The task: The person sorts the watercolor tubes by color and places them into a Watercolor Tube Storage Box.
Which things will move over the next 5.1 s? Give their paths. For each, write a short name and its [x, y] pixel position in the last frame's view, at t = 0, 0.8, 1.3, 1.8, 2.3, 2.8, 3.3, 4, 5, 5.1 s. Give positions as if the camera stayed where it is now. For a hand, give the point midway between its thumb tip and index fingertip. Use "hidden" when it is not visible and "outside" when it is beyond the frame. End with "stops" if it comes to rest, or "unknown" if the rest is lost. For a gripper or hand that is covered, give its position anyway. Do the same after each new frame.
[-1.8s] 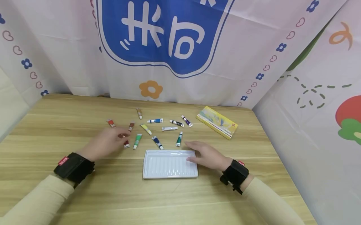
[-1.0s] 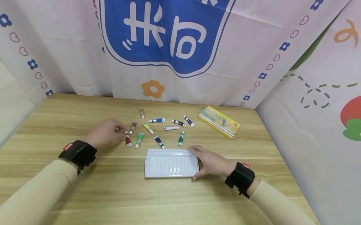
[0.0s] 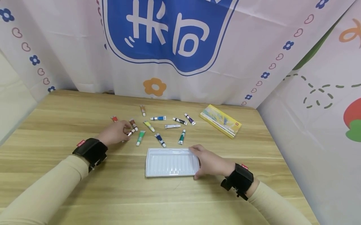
crimson paint tube: [129, 134] [131, 135] [133, 138] [138, 140] [152, 154] [153, 162] stops
left hand: [127, 133] [125, 138] [127, 139] [134, 143] [148, 156] [148, 163] [149, 162] [149, 158] [149, 165] [148, 166]

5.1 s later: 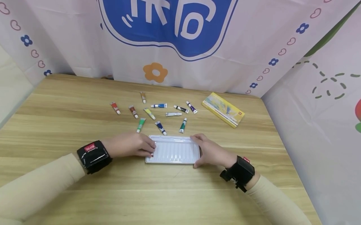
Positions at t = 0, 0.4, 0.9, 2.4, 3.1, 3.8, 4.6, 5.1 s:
brown paint tube: [134, 112] [134, 112] [134, 112] [134, 112] [134, 115] [135, 113] [156, 129] [156, 141]
left hand: [148, 155] [145, 153] [147, 154] [128, 118] [129, 112] [134, 110] [155, 124] [156, 134]

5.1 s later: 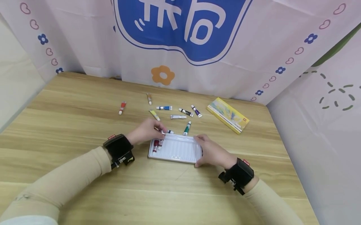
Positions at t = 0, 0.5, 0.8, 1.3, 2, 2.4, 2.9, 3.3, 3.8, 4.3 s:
left hand: [161, 136] [161, 137] [160, 138] [159, 140] [158, 144] [160, 145] [158, 145] [158, 143] [159, 145] [157, 146]

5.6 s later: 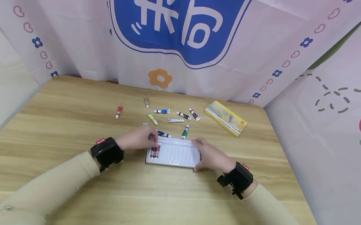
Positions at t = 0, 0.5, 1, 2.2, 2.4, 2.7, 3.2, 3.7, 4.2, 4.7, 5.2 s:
orange-red paint tube: [119, 112] [118, 113] [118, 115] [118, 116] [117, 117] [121, 118] [148, 129] [159, 134] [162, 148] [162, 152] [161, 152]
left hand: [152, 145] [132, 120] [122, 110] [119, 110] [119, 112] [122, 113] [146, 123] [155, 128] [162, 141] [161, 145] [160, 146]

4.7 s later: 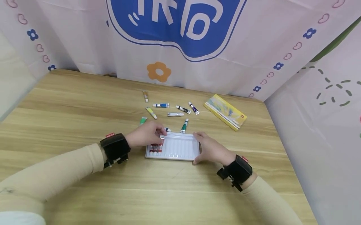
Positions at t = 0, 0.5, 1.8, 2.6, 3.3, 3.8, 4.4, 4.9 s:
ochre paint tube: [146, 97] [146, 97] [146, 97] [146, 97] [146, 97] [146, 100] [144, 103] [142, 105]
left hand: [160, 140] [159, 141] [157, 150] [155, 148] [146, 111] [144, 98] [141, 96] [139, 100]

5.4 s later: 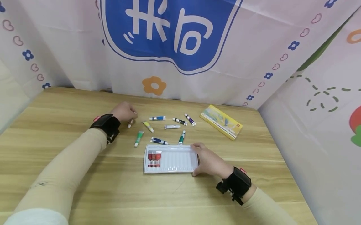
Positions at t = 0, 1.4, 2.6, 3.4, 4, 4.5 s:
ochre paint tube: [132, 121] [157, 138] [162, 156] [162, 158] [162, 161] [162, 162]
left hand: [131, 117] [155, 134] [161, 150] [160, 160] [158, 164] [157, 164]

